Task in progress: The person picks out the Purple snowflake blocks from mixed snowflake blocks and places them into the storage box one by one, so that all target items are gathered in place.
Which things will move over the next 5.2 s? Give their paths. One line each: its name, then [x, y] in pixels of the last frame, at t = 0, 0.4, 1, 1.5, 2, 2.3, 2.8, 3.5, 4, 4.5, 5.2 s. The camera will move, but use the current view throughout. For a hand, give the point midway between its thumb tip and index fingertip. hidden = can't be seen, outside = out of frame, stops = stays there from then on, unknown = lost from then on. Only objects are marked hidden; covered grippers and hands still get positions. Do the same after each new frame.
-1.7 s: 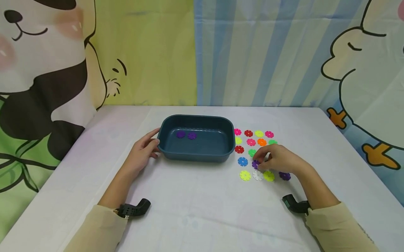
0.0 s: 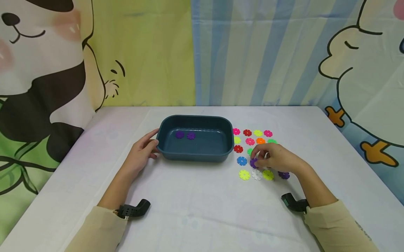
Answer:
purple snowflake block: [254, 163] [253, 159] [254, 143] [252, 134] [248, 134] [246, 132] [240, 127] [232, 121] [224, 120] [215, 120] [203, 124]
right hand: [253, 163] [252, 158] [254, 141] [253, 131] [250, 132] [247, 130] [242, 126] [233, 120] [225, 118] [216, 119] [204, 122]

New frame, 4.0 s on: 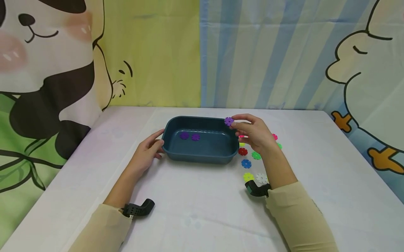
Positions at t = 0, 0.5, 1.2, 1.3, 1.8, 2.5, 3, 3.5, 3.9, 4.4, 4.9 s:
purple snowflake block: [229, 122] [220, 122] [209, 125] [208, 127] [206, 131] [208, 136] stops
right hand: [231, 120] [221, 121] [209, 123] [208, 125] [206, 130] [208, 136] [208, 136] [207, 127] [216, 119] [249, 123] [265, 130]

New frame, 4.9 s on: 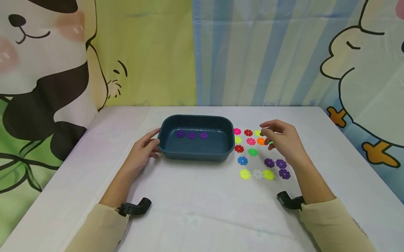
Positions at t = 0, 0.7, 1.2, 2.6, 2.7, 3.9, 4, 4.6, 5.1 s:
purple snowflake block: [281, 164] [281, 164] [281, 164] [281, 164] [281, 164] [281, 161] [281, 161] [281, 157] [282, 155]
right hand: [260, 127] [278, 136] [285, 143] [277, 155] [277, 157] [279, 160] [279, 159] [282, 155] [282, 152]

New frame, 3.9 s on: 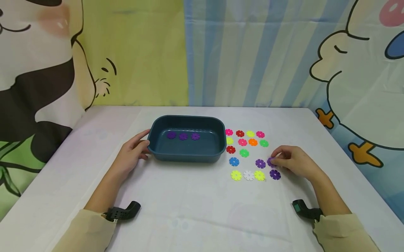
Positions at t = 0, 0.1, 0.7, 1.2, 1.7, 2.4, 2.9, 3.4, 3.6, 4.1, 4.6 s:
purple snowflake block: [271, 162] [272, 162] [272, 157] [273, 155] [274, 148] [271, 140] [263, 135] [258, 132] [254, 131] [245, 129] [231, 127]
right hand: [270, 160] [270, 160] [273, 155] [273, 153] [276, 146] [272, 137] [265, 132] [258, 129] [255, 128] [246, 127] [232, 124]

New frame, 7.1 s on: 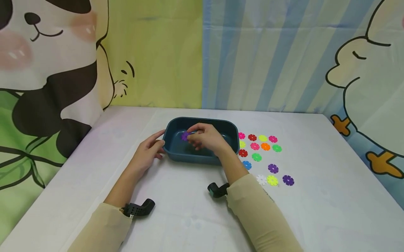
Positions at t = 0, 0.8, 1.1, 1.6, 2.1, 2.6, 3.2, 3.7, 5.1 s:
purple snowflake block: [186, 137] [183, 147] stops
right hand: [185, 135] [183, 146] [183, 145] [183, 136] [185, 134] [192, 136] [205, 135] [222, 133] [250, 146]

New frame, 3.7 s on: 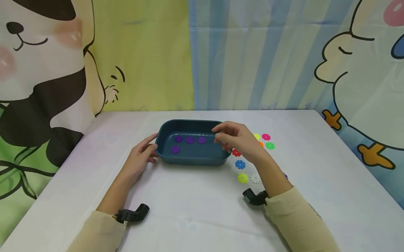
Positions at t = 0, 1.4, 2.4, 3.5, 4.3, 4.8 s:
purple snowflake block: [266, 166] [266, 166] [266, 166] [266, 163] [264, 160] [267, 148]
right hand: [214, 134] [242, 145] [261, 152] [264, 165] [263, 159] [267, 147]

